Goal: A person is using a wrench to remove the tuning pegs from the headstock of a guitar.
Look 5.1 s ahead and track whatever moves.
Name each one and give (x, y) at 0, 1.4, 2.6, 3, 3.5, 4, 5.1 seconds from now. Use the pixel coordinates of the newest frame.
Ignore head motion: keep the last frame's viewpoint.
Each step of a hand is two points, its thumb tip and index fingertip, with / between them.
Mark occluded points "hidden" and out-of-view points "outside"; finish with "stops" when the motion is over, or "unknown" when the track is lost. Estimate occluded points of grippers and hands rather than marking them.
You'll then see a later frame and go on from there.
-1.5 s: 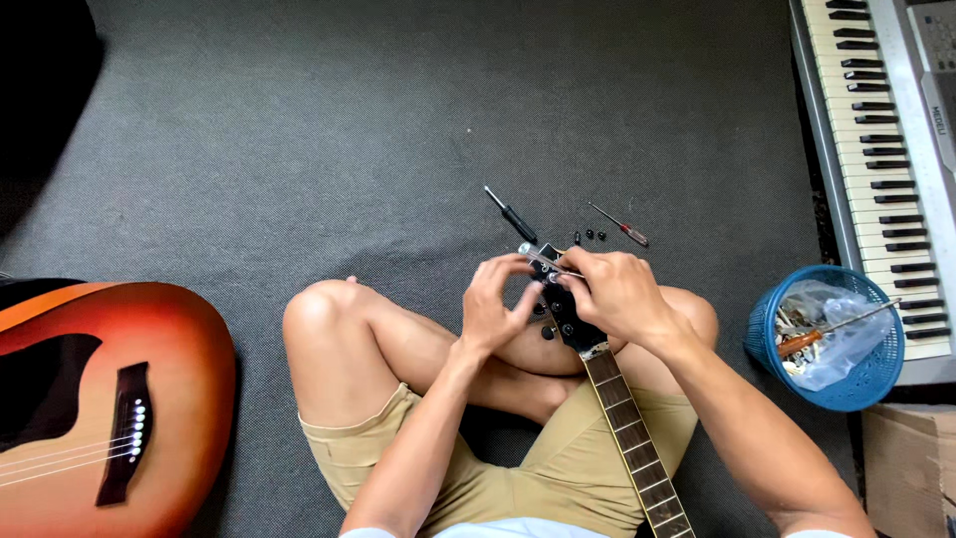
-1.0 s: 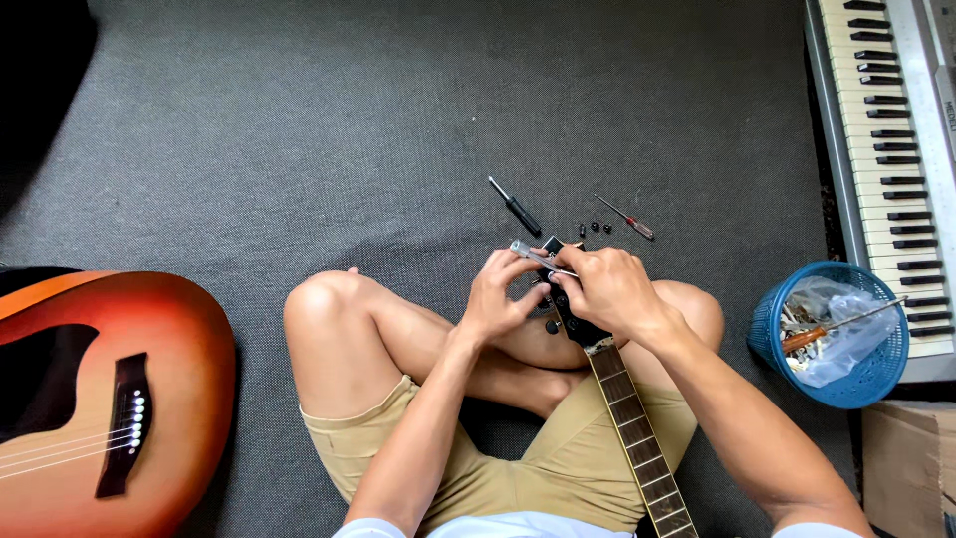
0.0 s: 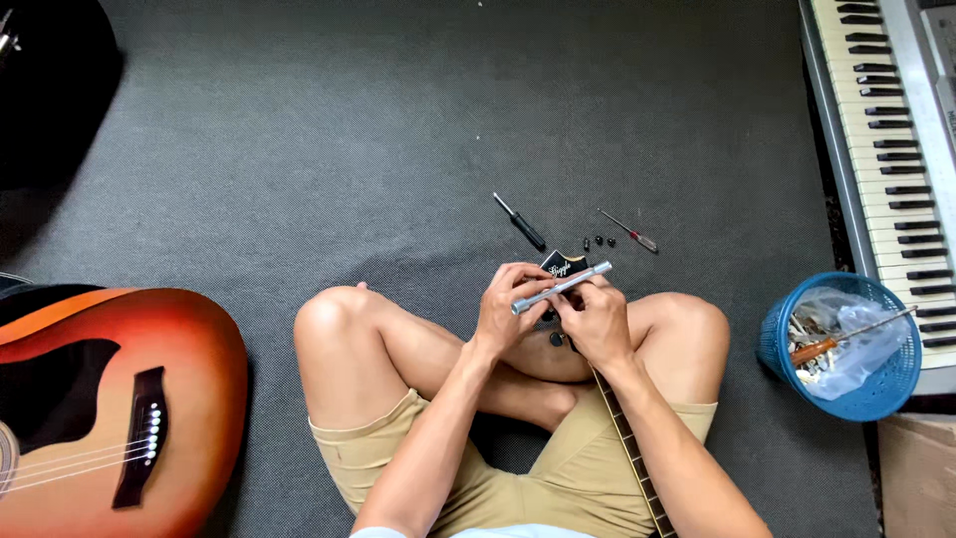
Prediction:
left hand: (551, 294)/(555, 284) (564, 286)/(566, 276) stops

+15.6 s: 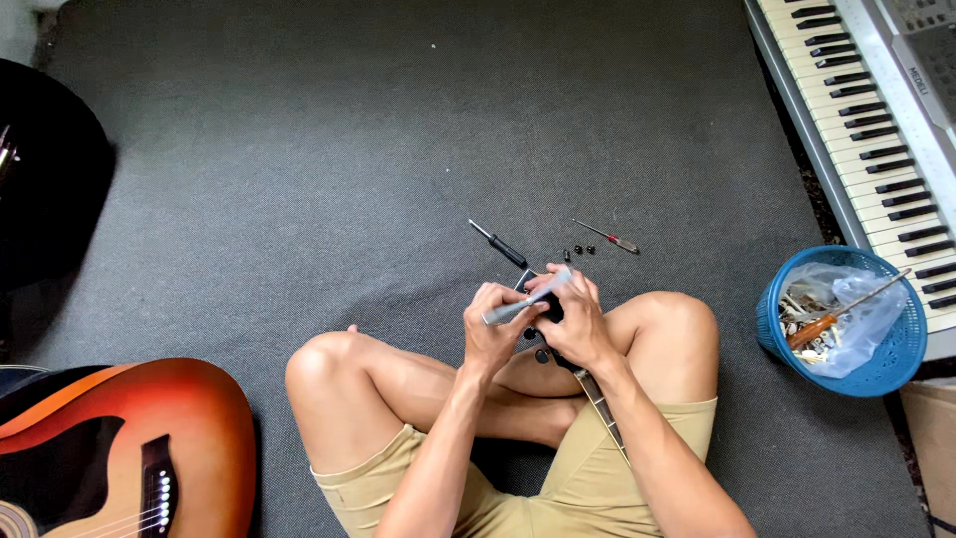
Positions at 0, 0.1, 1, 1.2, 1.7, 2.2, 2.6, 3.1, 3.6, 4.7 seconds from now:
silver Y-shaped socket wrench: (529, 300) (527, 299) (536, 293) (533, 294) (528, 300) (535, 295) (529, 301) (520, 291) (483, 281) (474, 299)
left hand: (538, 302)/(526, 301) (539, 300)/(525, 302) (534, 304)/(534, 297) (533, 305)/(529, 298) (533, 304)/(526, 305) (536, 306)/(532, 297) (537, 305)/(529, 301) (532, 302)/(527, 299) (503, 288)/(499, 285) (517, 309)/(494, 304)
right hand: (532, 317)/(531, 300) (535, 314)/(531, 304) (536, 315)/(527, 305) (532, 315)/(534, 300) (532, 317)/(529, 307) (533, 311)/(527, 304) (528, 316)/(531, 304) (549, 327)/(531, 288) (530, 313)/(536, 306) (553, 294)/(551, 286)

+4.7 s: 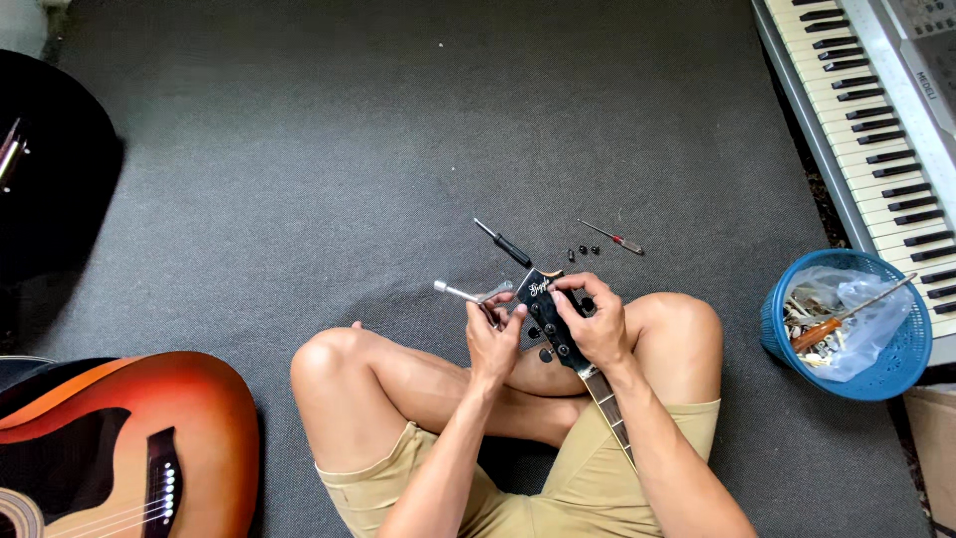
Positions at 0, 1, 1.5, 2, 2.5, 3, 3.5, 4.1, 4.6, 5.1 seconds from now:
left hand: (521, 308)/(498, 302) (523, 314)/(509, 308) (531, 315)/(511, 306) (530, 314)/(512, 308) (528, 309)/(506, 309) (527, 307)/(497, 307) (534, 319)/(504, 315) (545, 333)/(515, 318) (534, 330)/(504, 319) (542, 326)/(506, 325)
right hand: (557, 293)/(555, 285) (538, 314)/(538, 309) (537, 319)/(541, 310) (541, 315)/(539, 305) (536, 314)/(536, 302) (555, 302)/(534, 286) (534, 324)/(540, 312) (541, 327)/(546, 330) (546, 322)/(536, 307) (551, 320)/(542, 310)

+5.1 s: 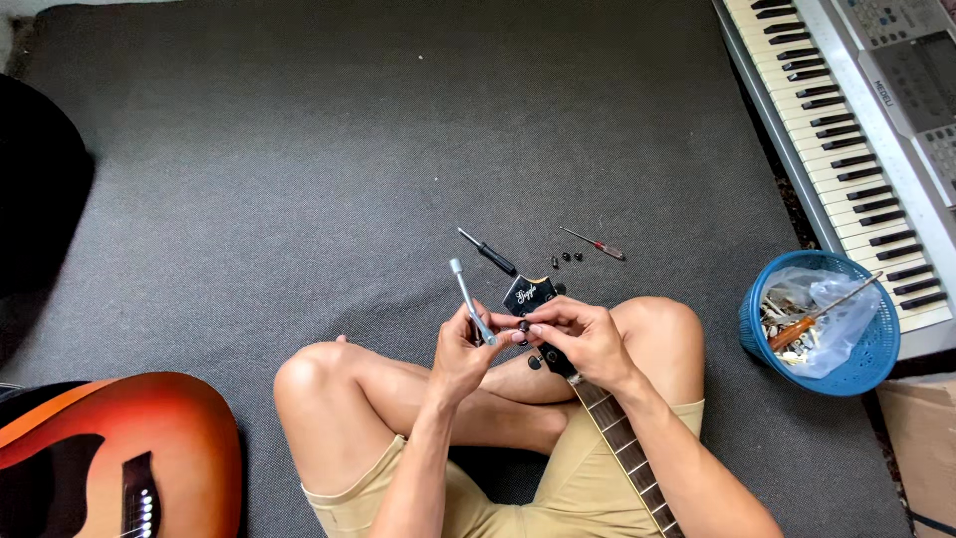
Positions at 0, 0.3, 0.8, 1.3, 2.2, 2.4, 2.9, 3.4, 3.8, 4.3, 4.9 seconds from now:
silver Y-shaped socket wrench: (471, 303) (472, 305) (476, 306) (485, 326) (448, 295) (447, 294) (503, 321) (540, 326) (539, 322) (534, 332) (522, 344)
small black tuning peg bushing: (523, 326) (524, 324) (525, 330) (522, 332) hidden hidden (572, 255) stops
left hand: (526, 334)/(490, 334) (524, 333)/(488, 339) (527, 338)/(513, 324) (521, 336)/(519, 326) (468, 294)/(480, 296) (463, 297)/(480, 295) (522, 324)/(529, 297) (549, 328)/(550, 306) (535, 310)/(545, 313) (533, 324)/(540, 313) (502, 330)/(476, 294)
right hand: (535, 327)/(526, 318) (534, 328)/(527, 320) (533, 336)/(529, 326) (531, 340)/(526, 330) (575, 251)/(577, 244) (585, 265)/(579, 256) (536, 338)/(535, 328) (540, 333)/(536, 337) (533, 336)/(538, 335) (574, 345)/(557, 306) (552, 337)/(547, 337)

